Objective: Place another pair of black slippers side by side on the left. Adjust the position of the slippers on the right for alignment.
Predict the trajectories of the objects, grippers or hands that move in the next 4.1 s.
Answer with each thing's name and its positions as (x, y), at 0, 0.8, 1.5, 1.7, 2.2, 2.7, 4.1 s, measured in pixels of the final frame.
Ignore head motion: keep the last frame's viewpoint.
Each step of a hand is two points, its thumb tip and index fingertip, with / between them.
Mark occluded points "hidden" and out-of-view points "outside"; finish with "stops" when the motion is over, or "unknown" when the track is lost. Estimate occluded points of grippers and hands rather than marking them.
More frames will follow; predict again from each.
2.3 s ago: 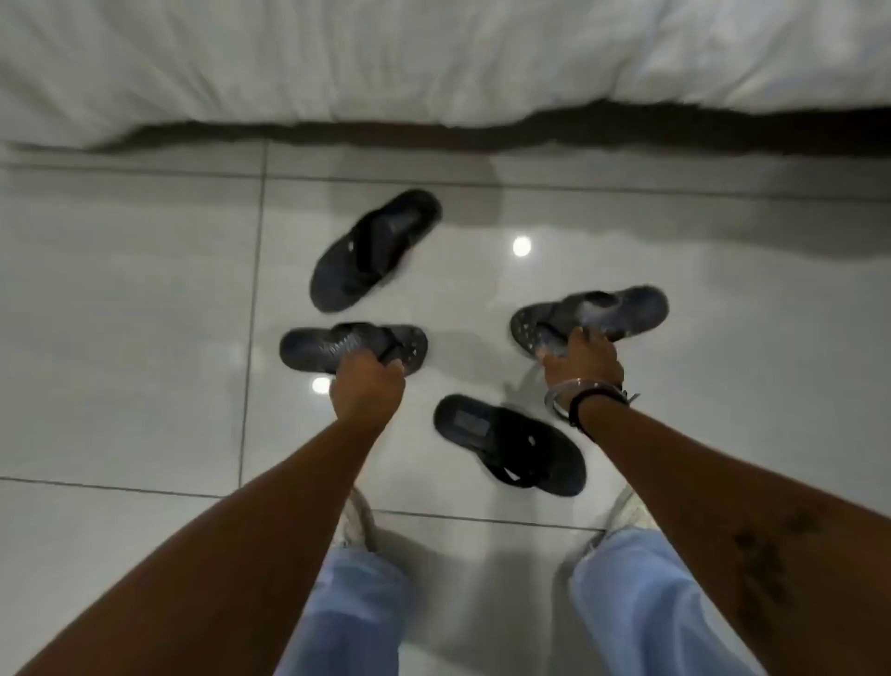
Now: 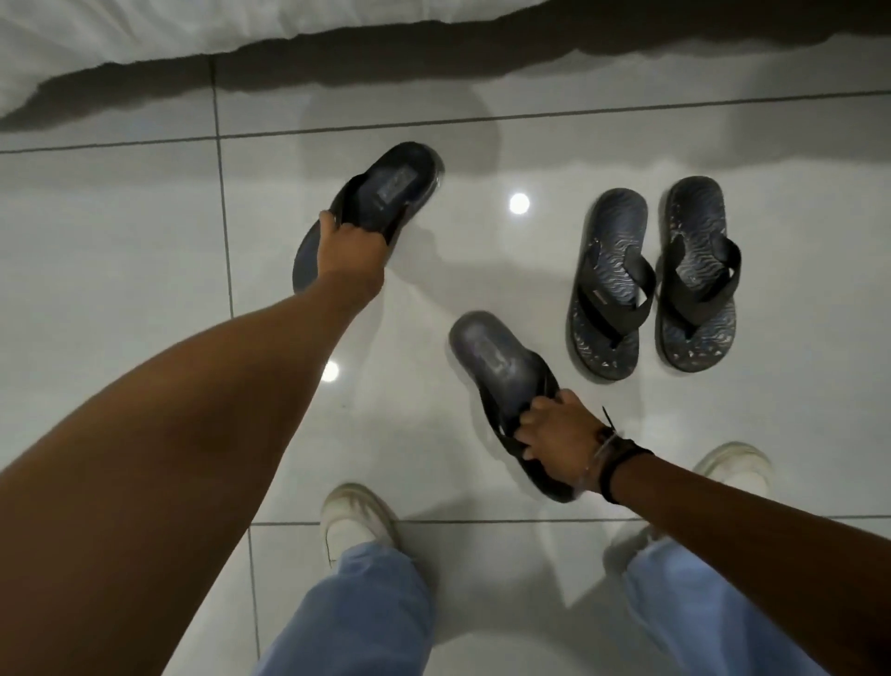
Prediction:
black patterned flip-flop: (611, 284) (611, 284) (611, 284) (611, 284) (611, 284) (611, 284) (670, 211)
black patterned flip-flop: (697, 273) (697, 273) (697, 273) (697, 273) (697, 273) (697, 273) (741, 210)
black flip-flop with silver stud: (366, 220) (319, 319) (325, 311) (231, 266) (165, 227) (171, 229) (238, 240)
black flip-flop with silver stud: (514, 404) (416, 316) (410, 313) (318, 273) (251, 245) (256, 241) (286, 238)
left hand: (363, 268)/(364, 271) (371, 327)/(370, 349) (372, 319)/(368, 323) (281, 279)/(276, 279) (220, 244)/(202, 249) (217, 234)/(197, 244) (497, 329)/(443, 257)
right hand: (523, 441)/(517, 433) (415, 343)/(409, 337) (514, 324)/(482, 252) (507, 315)/(480, 251) (506, 319)/(481, 248) (508, 306)/(480, 250) (711, 206)/(724, 205)

